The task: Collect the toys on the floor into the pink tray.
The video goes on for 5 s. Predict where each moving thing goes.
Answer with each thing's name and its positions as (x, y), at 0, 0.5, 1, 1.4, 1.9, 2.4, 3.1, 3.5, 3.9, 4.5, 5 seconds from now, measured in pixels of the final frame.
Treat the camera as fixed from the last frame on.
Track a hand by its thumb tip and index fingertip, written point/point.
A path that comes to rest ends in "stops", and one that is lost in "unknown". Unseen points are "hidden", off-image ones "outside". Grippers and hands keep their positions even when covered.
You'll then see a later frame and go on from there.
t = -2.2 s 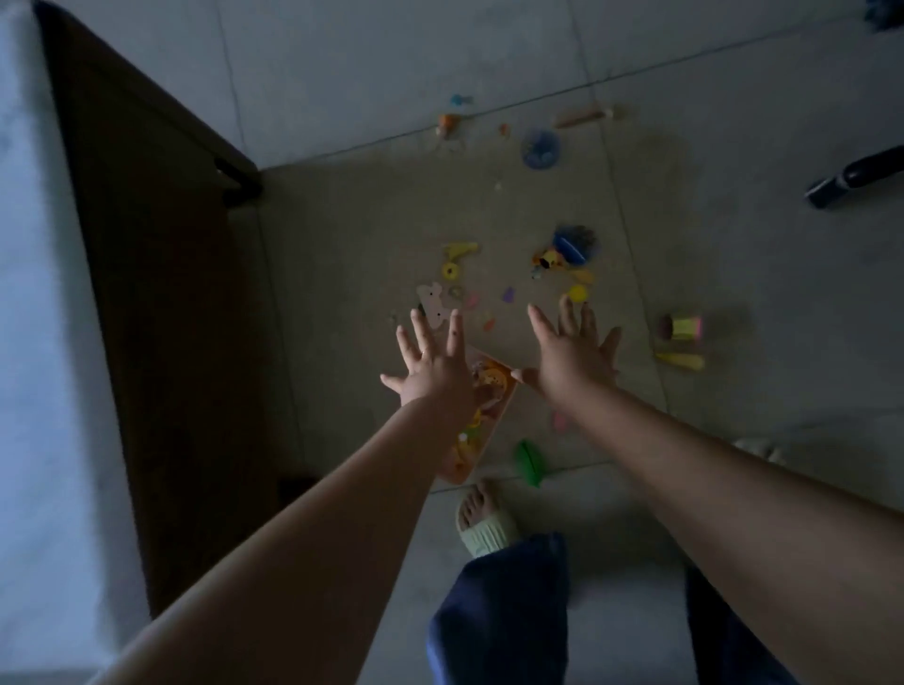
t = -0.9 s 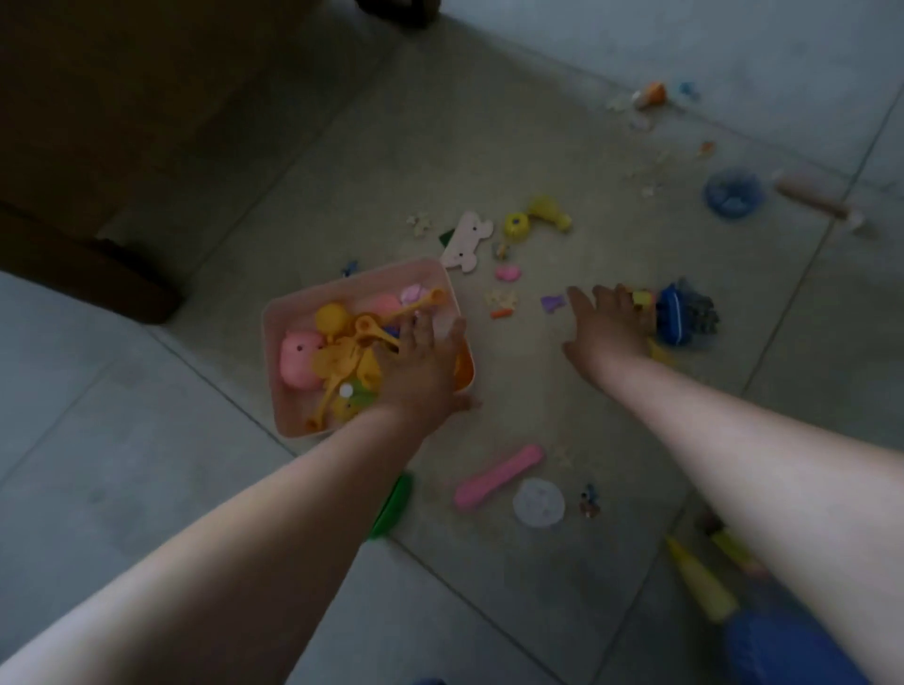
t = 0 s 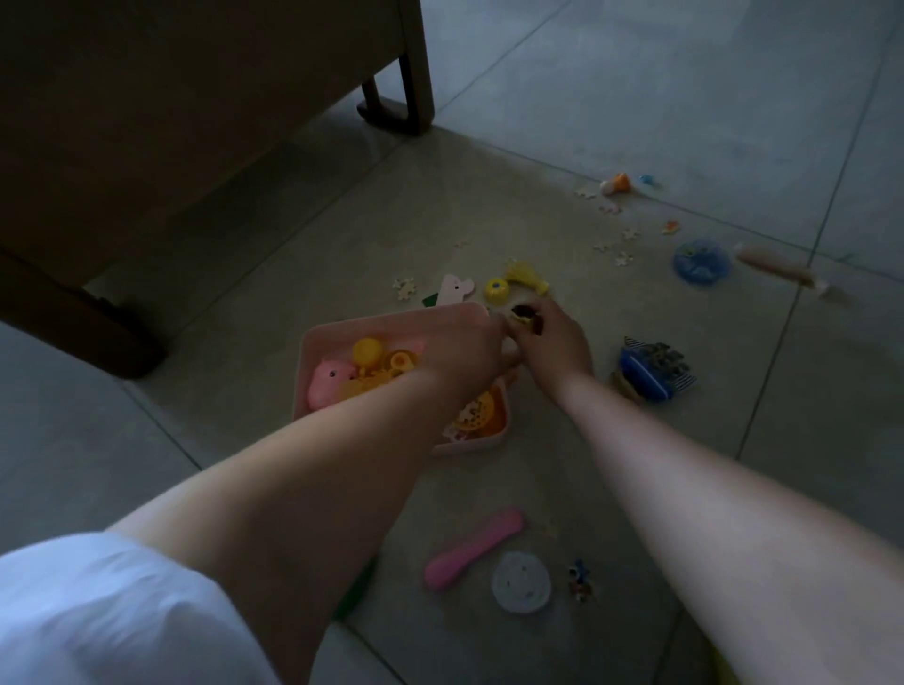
blue toy ship: (651, 370) (651, 370) (645, 375) (625, 346) (477, 329) (416, 347) stops
yellow toy lemon: (617, 431) (617, 431) (617, 431) (617, 431) hidden hidden (624, 410) (579, 368) (425, 428) stops
small yellow and black toy: (524, 315) (505, 337) (487, 358) (487, 358) (487, 358) (487, 358) (487, 358) hidden hidden hidden hidden
flat yellow-orange toy piece: (624, 387) hidden hidden hidden (429, 317) hidden hidden hidden hidden hidden hidden
left hand: (522, 347)/(497, 339) (551, 350)/(526, 335) (616, 386)/(607, 375) (570, 349)/(580, 338) (421, 362)/(409, 351) (519, 360)/(512, 341) (566, 413)/(561, 402) (534, 342)/(528, 334) (427, 342)/(421, 318) (427, 367)/(424, 330) (491, 349)/(501, 324)
right hand: (506, 317)/(516, 308) (588, 329)/(584, 310) (643, 390)/(661, 362) (609, 352)/(642, 348) (461, 340)/(487, 313) (589, 391)/(586, 372) (601, 414)/(618, 398) (552, 355)/(568, 359) (501, 357)/(508, 354) (457, 379)/(451, 388) (532, 370)/(537, 368)

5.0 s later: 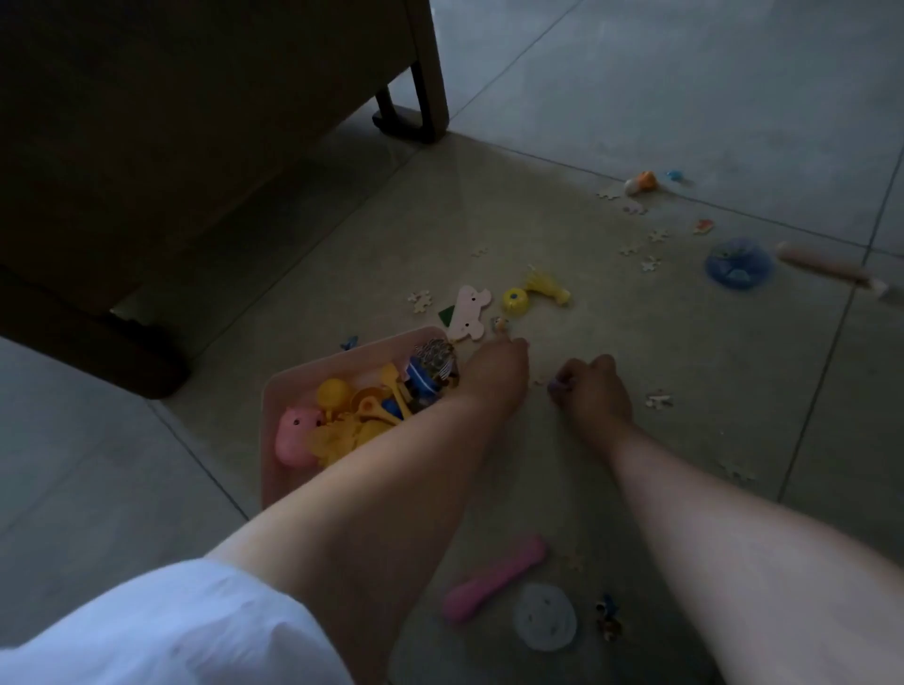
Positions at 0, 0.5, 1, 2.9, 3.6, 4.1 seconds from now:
green toy cucumber: hidden hidden hidden (373, 636) (313, 532) (238, 579)
long pink toy spoon: (494, 579) (494, 579) (494, 579) (454, 577) (412, 403) (410, 412)
small purple toy: (561, 383) (567, 390) (572, 385) (425, 440) stops
left hand: (511, 365)/(521, 338) (526, 378)/(522, 336) (532, 411)/(533, 384) (384, 612)/(387, 546) (345, 439)/(330, 437) (512, 604)/(512, 548)
right hand: (554, 385)/(560, 382) (562, 393)/(568, 395) (563, 388)/(570, 390) (442, 584)/(457, 550) (396, 367)/(412, 338) (512, 499)/(512, 487)

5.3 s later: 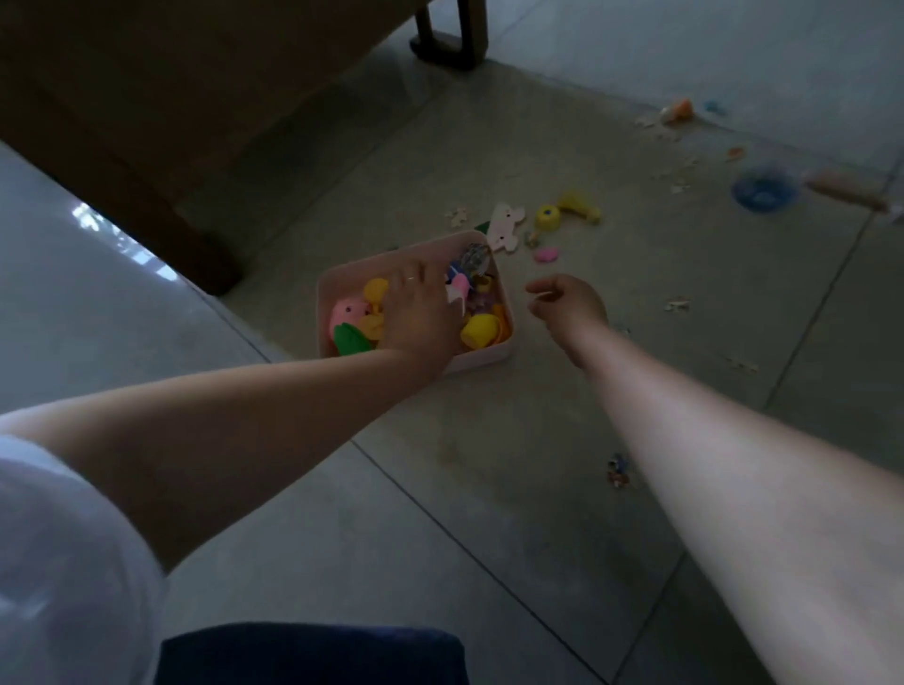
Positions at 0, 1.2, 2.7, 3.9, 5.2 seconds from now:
small multicolored toy figure: (617, 470) (683, 425) hidden hidden hidden
white patterned puzzle piece: (677, 305) (677, 305) (677, 305) (677, 305) (507, 281)
left hand: (450, 296)/(436, 267) (674, 433)/(670, 423) (379, 272)/(385, 274) (616, 346)/(623, 324) (448, 253)/(445, 246)
right hand: (533, 301)/(527, 288) (736, 481)/(755, 475) (434, 227)/(427, 227) (703, 353)/(699, 319) (511, 285)/(504, 280)

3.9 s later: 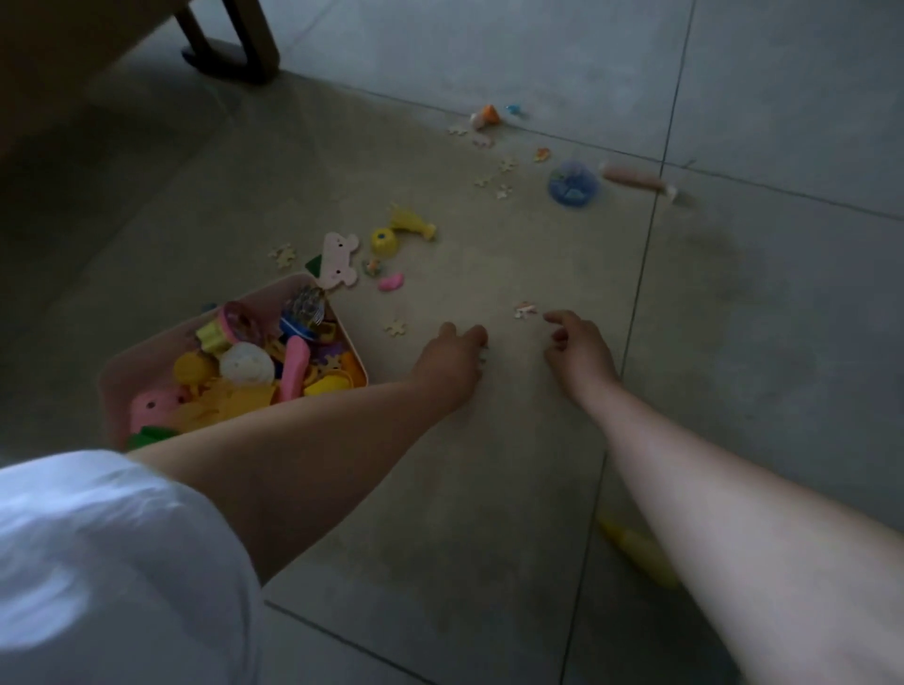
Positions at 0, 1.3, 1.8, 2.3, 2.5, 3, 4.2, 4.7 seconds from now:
pale yellow toy cone: (638, 551) (638, 551) (638, 551) (638, 551) (638, 551) hidden (652, 550) (503, 353)
white patterned puzzle piece: (524, 309) (342, 329) hidden hidden hidden hidden hidden hidden
beige puzzle piece: (592, 356) (592, 356) hidden hidden hidden (374, 308) hidden hidden
left hand: (477, 364)/(479, 339) (262, 312)/(258, 301) (404, 311)/(391, 289) (396, 319)/(383, 311) (411, 318)/(400, 311) (327, 266)/(332, 270) (621, 528)/(627, 504) (487, 343)/(494, 325)
right hand: (554, 352)/(544, 319) (349, 330)/(341, 326) (555, 340)/(570, 329) (568, 346)/(575, 337) (562, 339)/(575, 330) (374, 310)/(368, 312) (621, 412)/(607, 402) (498, 317)/(490, 339)

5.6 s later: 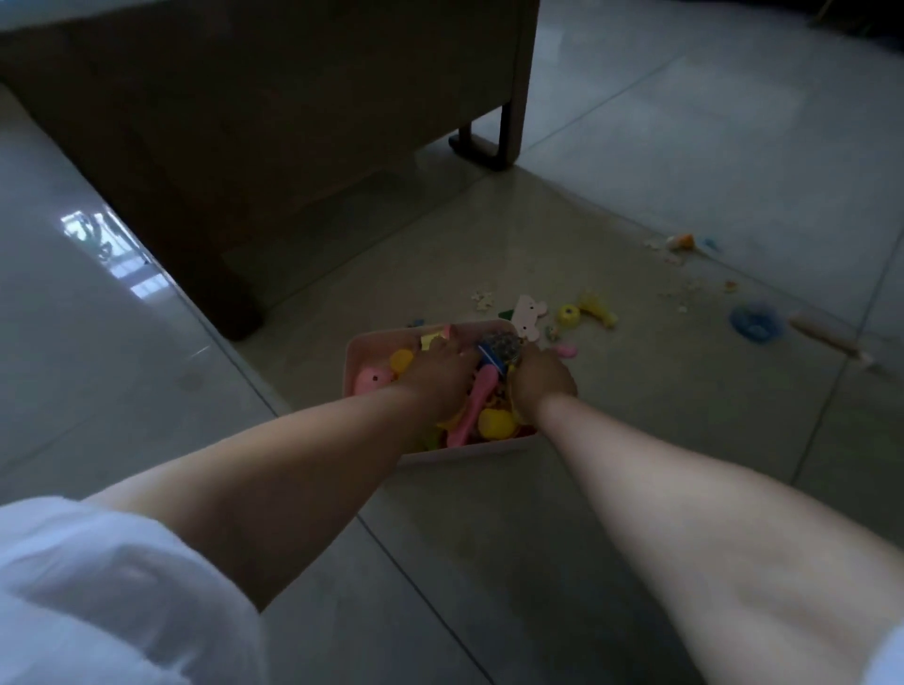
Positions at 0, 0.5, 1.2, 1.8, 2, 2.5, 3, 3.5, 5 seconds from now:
pink tray: (445, 393) (440, 389) (526, 426) (531, 401) stops
pale yellow toy cone: (516, 393) (611, 385) stops
pale pink bear-face piece: (528, 316) (523, 318) (516, 320) (504, 328) (511, 297) (557, 349) stops
dark green square piece: (507, 314) (507, 314) (507, 314) (507, 314) (507, 314) (507, 314) (528, 305) (522, 304) (540, 370)
small pink oval toy: (564, 350) (564, 350) (564, 350) (564, 350) (564, 350) hidden hidden hidden (580, 283)
blue puzzle piece: (417, 323) (417, 323) (417, 323) (417, 323) (427, 322) (453, 317) (481, 311) (518, 356) hidden
left hand: (460, 380)/(477, 346) (501, 339)/(499, 308) (561, 351)/(543, 318) (476, 340)/(445, 326) (432, 327)/(415, 314) (411, 321)/(402, 314) (485, 317)/(480, 315) (519, 345)/(524, 347) (489, 292)/(474, 282)
right hand: (519, 365)/(523, 358) (514, 310)/(519, 311) (520, 332)/(508, 301) (507, 331)/(517, 309) (512, 293)/(516, 282) (524, 306)/(527, 325) (532, 314)/(530, 294) (514, 293)/(513, 294) (570, 278)/(565, 275)

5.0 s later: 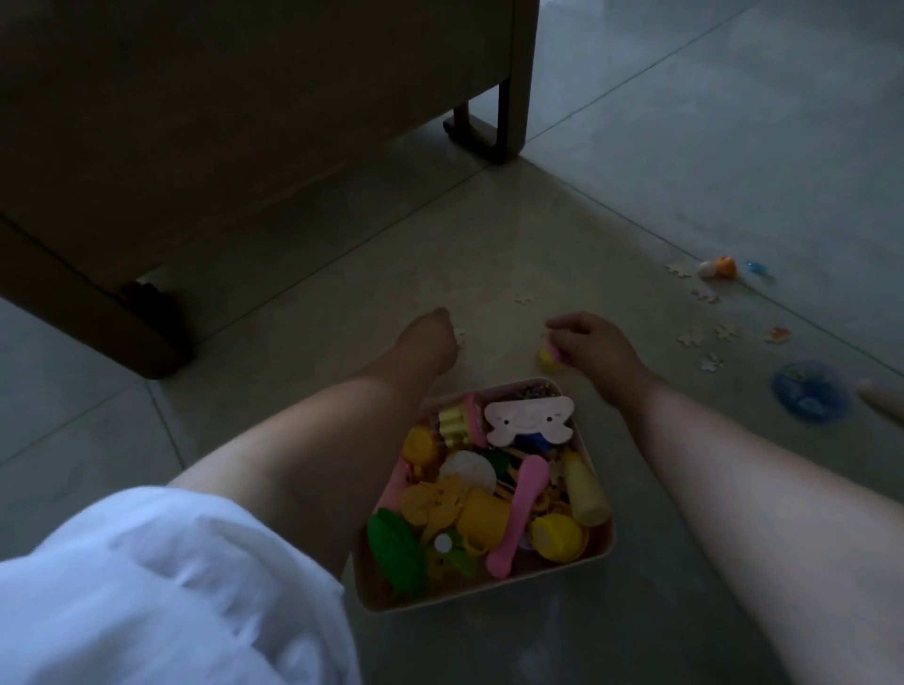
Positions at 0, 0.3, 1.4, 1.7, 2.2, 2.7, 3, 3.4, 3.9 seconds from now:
small pink oval toy: (559, 346) (509, 478) stops
small round yellow toy: (547, 359) (549, 356) (557, 343) (528, 344) (434, 462) stops
yellow horn-shaped toy: (589, 353) (589, 353) (589, 353) (589, 353) (589, 353) (580, 347) (575, 343) (568, 331) (585, 353)
clump of pale puzzle pieces: (458, 336) hidden hidden (474, 317) hidden hidden hidden hidden hidden
left hand: (453, 338)/(438, 321) (458, 353)/(447, 317) (467, 340)/(456, 333) (472, 320)/(474, 319) (403, 419)/(412, 430) (459, 378)/(463, 381) (484, 343)/(484, 340) (510, 322)/(499, 307) (524, 301)/(511, 273)
right hand: (550, 333)/(546, 326) (514, 366)/(498, 375) (546, 356)/(557, 332) (516, 351)/(530, 338) (431, 381)/(445, 417) (575, 347)/(580, 324) (582, 348)/(584, 339) (562, 337)/(580, 329) (573, 360)/(586, 352)

